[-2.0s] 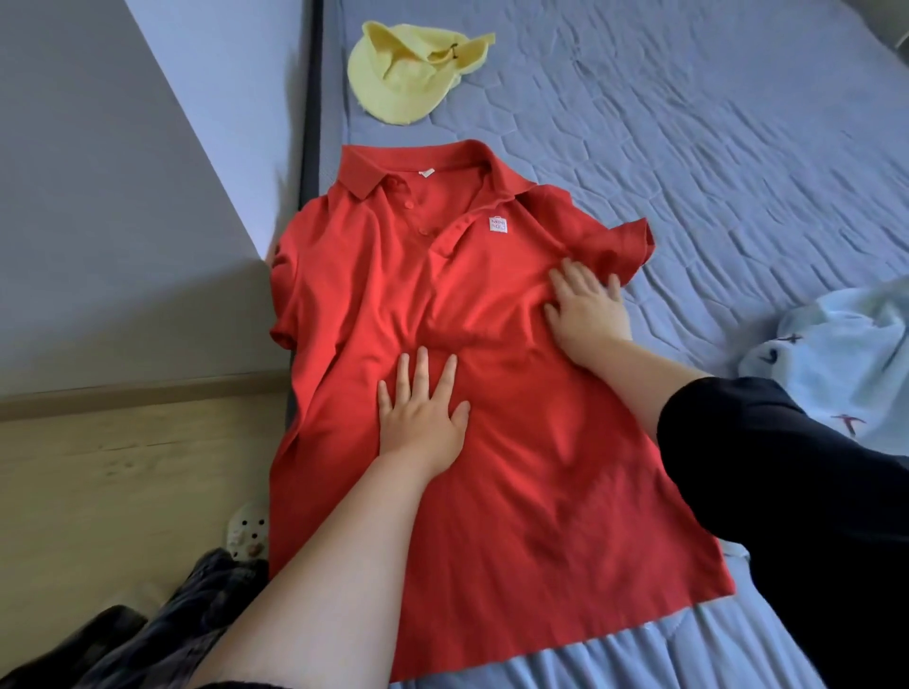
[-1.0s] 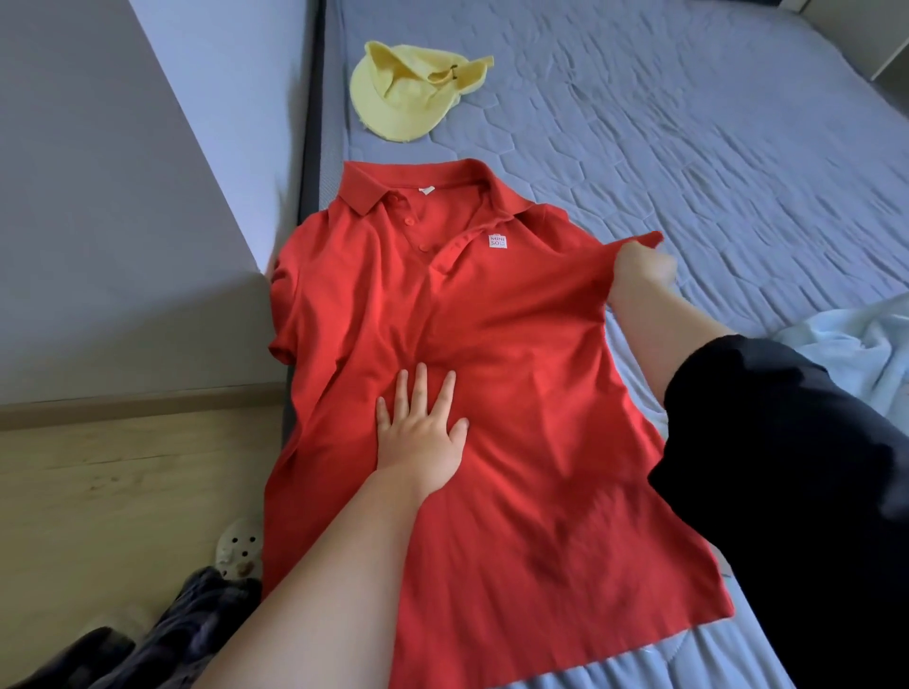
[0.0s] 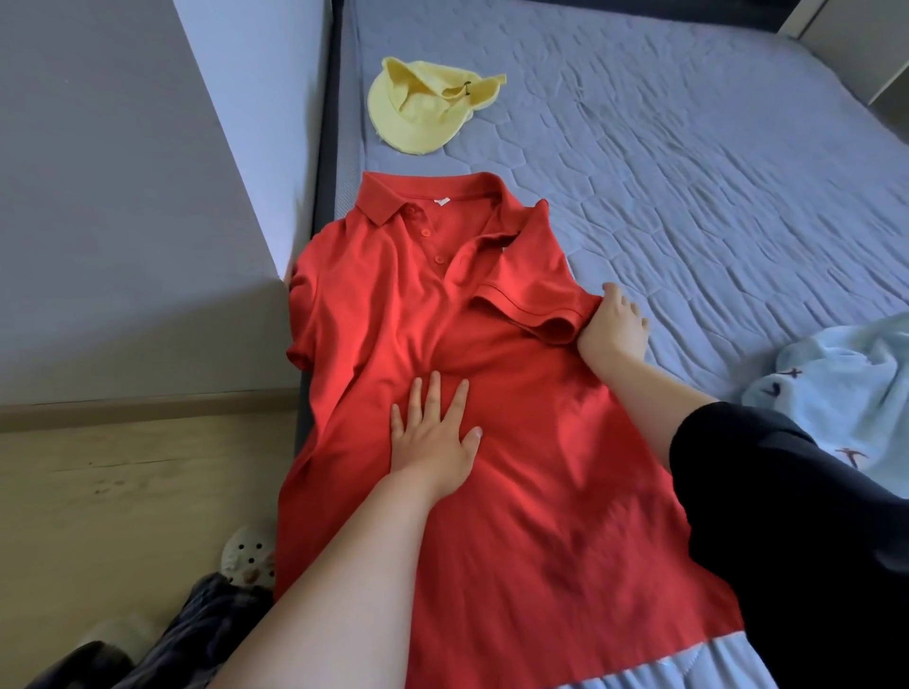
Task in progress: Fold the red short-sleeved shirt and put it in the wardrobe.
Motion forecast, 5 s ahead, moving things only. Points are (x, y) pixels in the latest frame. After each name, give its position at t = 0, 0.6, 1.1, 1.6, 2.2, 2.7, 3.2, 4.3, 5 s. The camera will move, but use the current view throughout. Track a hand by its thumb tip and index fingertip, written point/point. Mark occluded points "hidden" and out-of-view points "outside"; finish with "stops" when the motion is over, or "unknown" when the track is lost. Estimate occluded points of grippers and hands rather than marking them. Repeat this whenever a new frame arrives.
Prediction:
red short-sleeved polo shirt: (491, 426) (489, 431) (459, 431) (449, 421) (465, 417) (461, 420) (461, 416) (459, 412) (465, 424)
left hand: (476, 422)/(461, 373) (472, 421)/(459, 374) (280, 350)/(293, 371) (219, 284)/(221, 284) (362, 327)/(374, 349) (336, 340)/(367, 341) (323, 319)/(350, 330) (372, 354)/(368, 338) (383, 364)/(349, 325)
right hand: (602, 321)/(606, 294) (499, 349)/(503, 307) (410, 344)/(450, 313) (409, 347)/(449, 314) (449, 311)/(441, 324) (429, 330)/(419, 292) (470, 309)/(447, 299) (397, 254)/(412, 270) (444, 320)/(426, 285)

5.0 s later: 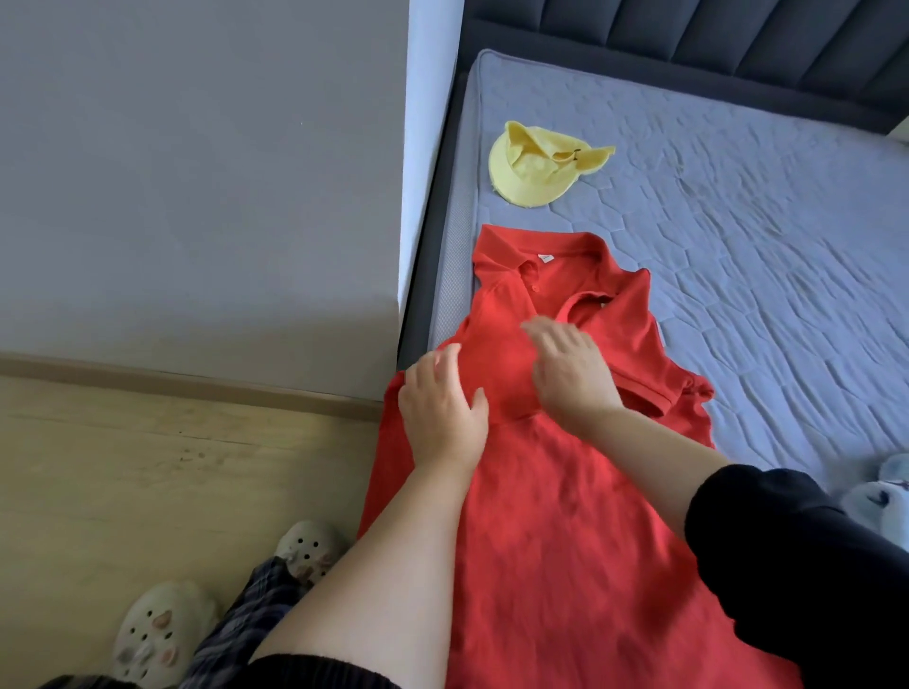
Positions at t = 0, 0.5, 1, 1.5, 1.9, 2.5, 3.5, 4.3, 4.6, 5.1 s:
red short-sleeved polo shirt: (547, 466) (559, 474) (560, 468) (550, 464) (556, 451) (561, 430) (586, 523) (582, 532) (576, 529) (568, 528)
left hand: (478, 392)/(454, 351) (536, 424)/(539, 374) (541, 405)/(536, 375) (518, 401)/(511, 355) (494, 338)/(484, 312) (505, 286)/(493, 300) (506, 421)/(466, 444) (507, 495)/(509, 477) (507, 515)/(494, 508) (466, 498)/(466, 493)
right hand: (540, 362)/(527, 327) (638, 409)/(632, 391) (598, 377)/(599, 385) (544, 391)/(546, 353) (616, 324)/(616, 314) (614, 298)/(620, 287) (685, 383)/(677, 413) (670, 490)/(672, 475) (674, 472)/(680, 476) (670, 508)/(686, 487)

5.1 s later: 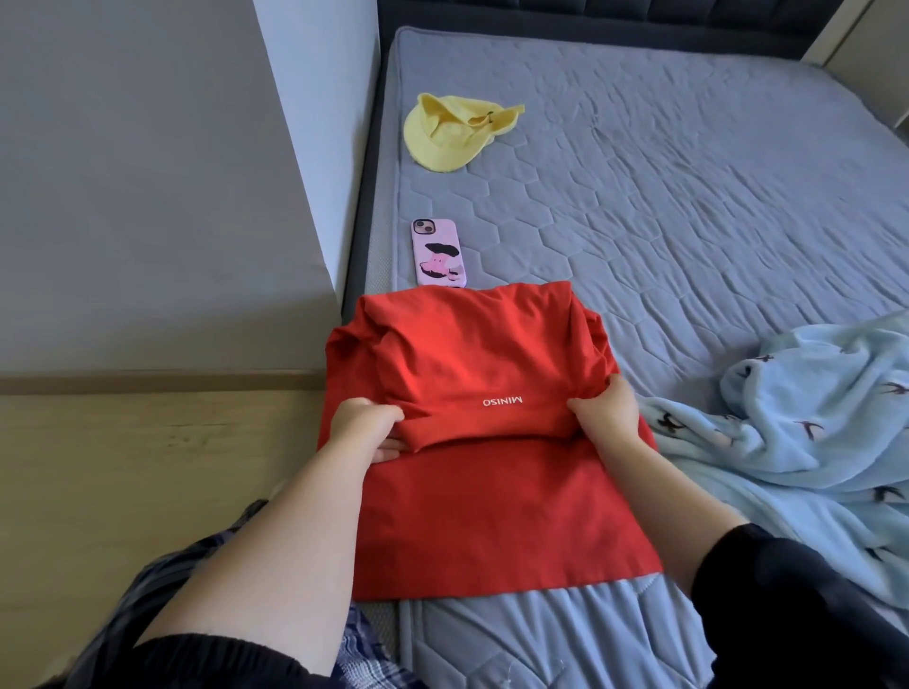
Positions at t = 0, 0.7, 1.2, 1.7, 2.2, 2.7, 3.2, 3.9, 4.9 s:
red short-sleeved polo shirt: (490, 433) (486, 427) (482, 428) (475, 427) (485, 434) (486, 429) (484, 414) (463, 329) (465, 354)
left hand: (400, 421)/(399, 416) (382, 320)/(382, 331) (350, 302)/(358, 318) (383, 305)/(384, 292) (419, 354)/(406, 316) (419, 317)/(406, 268) (372, 295)/(374, 281) (339, 282)/(356, 266) (436, 404)/(448, 345)
right hand: (574, 405)/(590, 389) (437, 335)/(445, 307) (440, 341)/(449, 314) (440, 338)/(449, 304) (534, 322)/(552, 298) (532, 308)/(541, 268) (534, 278)/(526, 277) (561, 281)/(552, 267) (560, 351)/(606, 358)

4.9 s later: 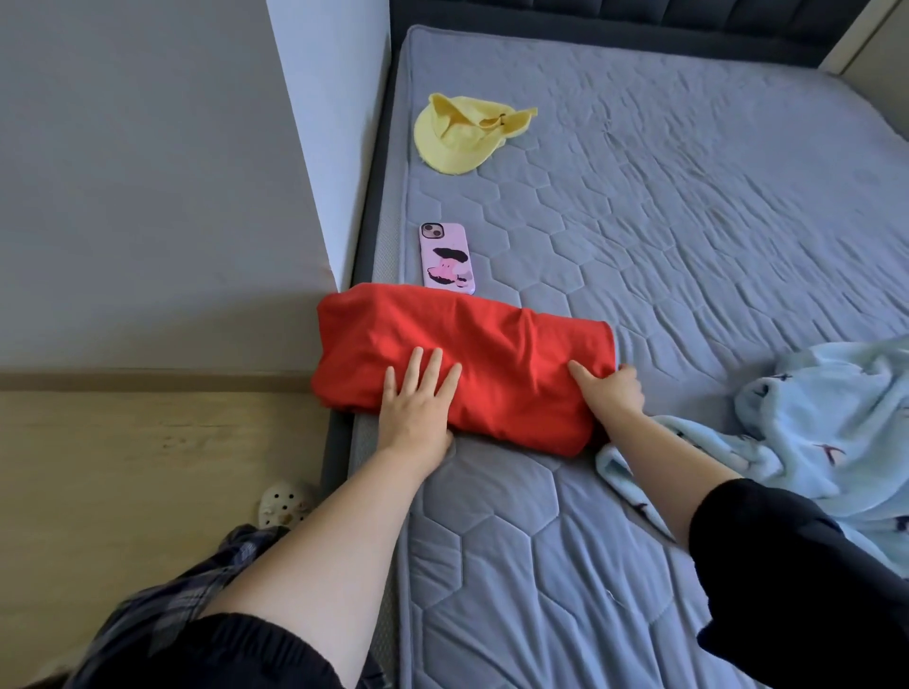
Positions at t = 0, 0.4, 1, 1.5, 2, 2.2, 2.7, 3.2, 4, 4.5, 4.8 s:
red short-sleeved polo shirt: (472, 364) (491, 339) (525, 378) (523, 375) (520, 376) (521, 375) (469, 365) (501, 366) (510, 367) (449, 318) (96, 276)
left hand: (441, 416)/(454, 355) (482, 382)/(491, 371) (425, 367)/(405, 334) (397, 363)/(363, 361) (407, 364)/(396, 371) (379, 357)/(372, 365) (272, 321)/(266, 330) (493, 270)/(494, 276) (481, 400)/(466, 358) (399, 338)/(382, 340) (19, 333)/(108, 338)
right hand: (571, 363)/(617, 372) (627, 302)/(635, 305) (471, 357)/(492, 326) (470, 363)/(493, 329) (469, 362)/(492, 331) (468, 361)/(492, 331) (388, 351)/(415, 322) (557, 289)/(520, 306) (552, 335)/(572, 363) (471, 299)/(466, 301) (87, 238)/(96, 236)

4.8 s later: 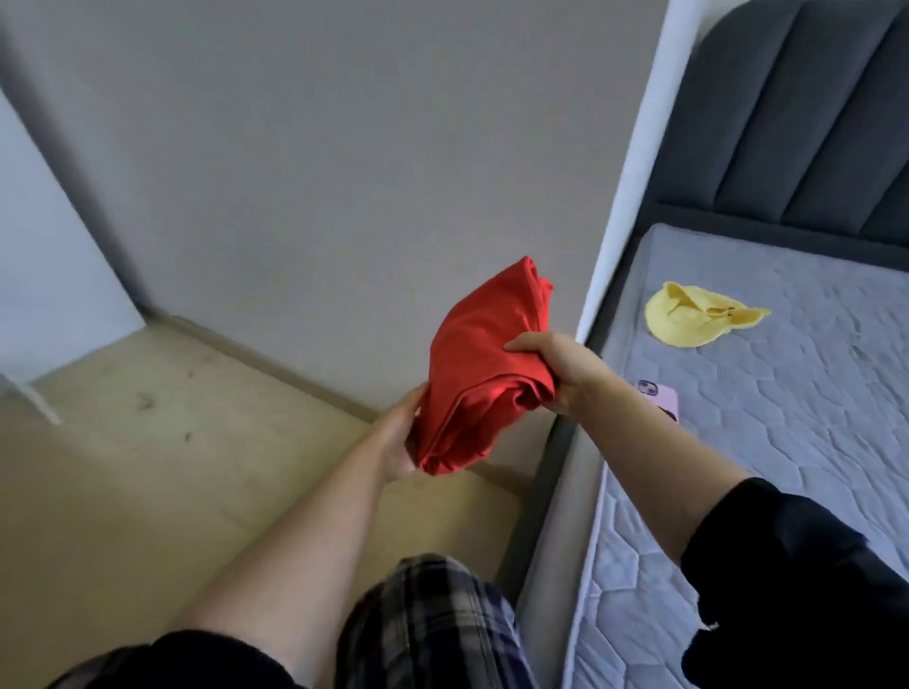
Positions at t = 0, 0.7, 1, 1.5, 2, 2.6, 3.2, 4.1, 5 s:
red short-sleeved polo shirt: (483, 367) outside outside hidden hidden hidden hidden hidden hidden
left hand: (436, 382)/(460, 397) outside outside unknown
right hand: (502, 352)/(496, 349) outside outside unknown

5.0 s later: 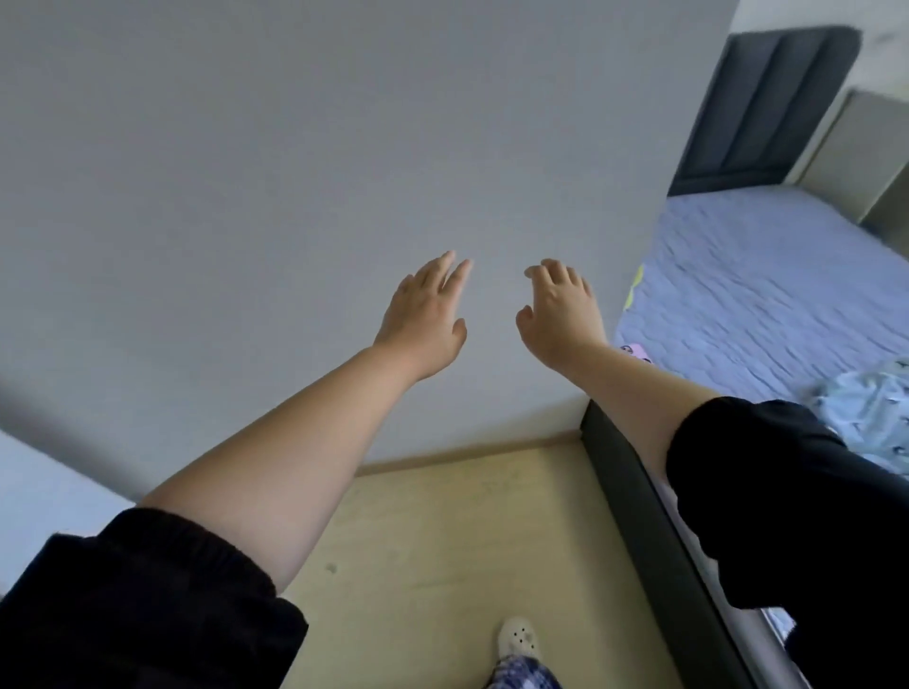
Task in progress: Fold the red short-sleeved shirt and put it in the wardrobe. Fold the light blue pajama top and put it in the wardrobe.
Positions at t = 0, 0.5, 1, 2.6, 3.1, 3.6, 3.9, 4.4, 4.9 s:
light blue fleece pajama top: (869, 409) (869, 409) (869, 409) (857, 445) (769, 461) (805, 456) (761, 431) (790, 449) (784, 451)
left hand: (460, 311)/(461, 251) (645, 321)/(651, 284) (690, 397)/(687, 368) (719, 446)/(727, 446) (664, 443)/(670, 444) (696, 446)/(707, 440) (681, 450)/(674, 445) (695, 453)/(692, 446) (727, 465)/(684, 436)
right hand: (531, 303)/(529, 268) (709, 319)/(709, 300) (730, 392)/(731, 375) (791, 475)/(787, 462) (737, 389)/(741, 381) (733, 463)/(733, 455) (748, 400)/(749, 400) (740, 447)/(737, 438) (737, 463)/(727, 454)

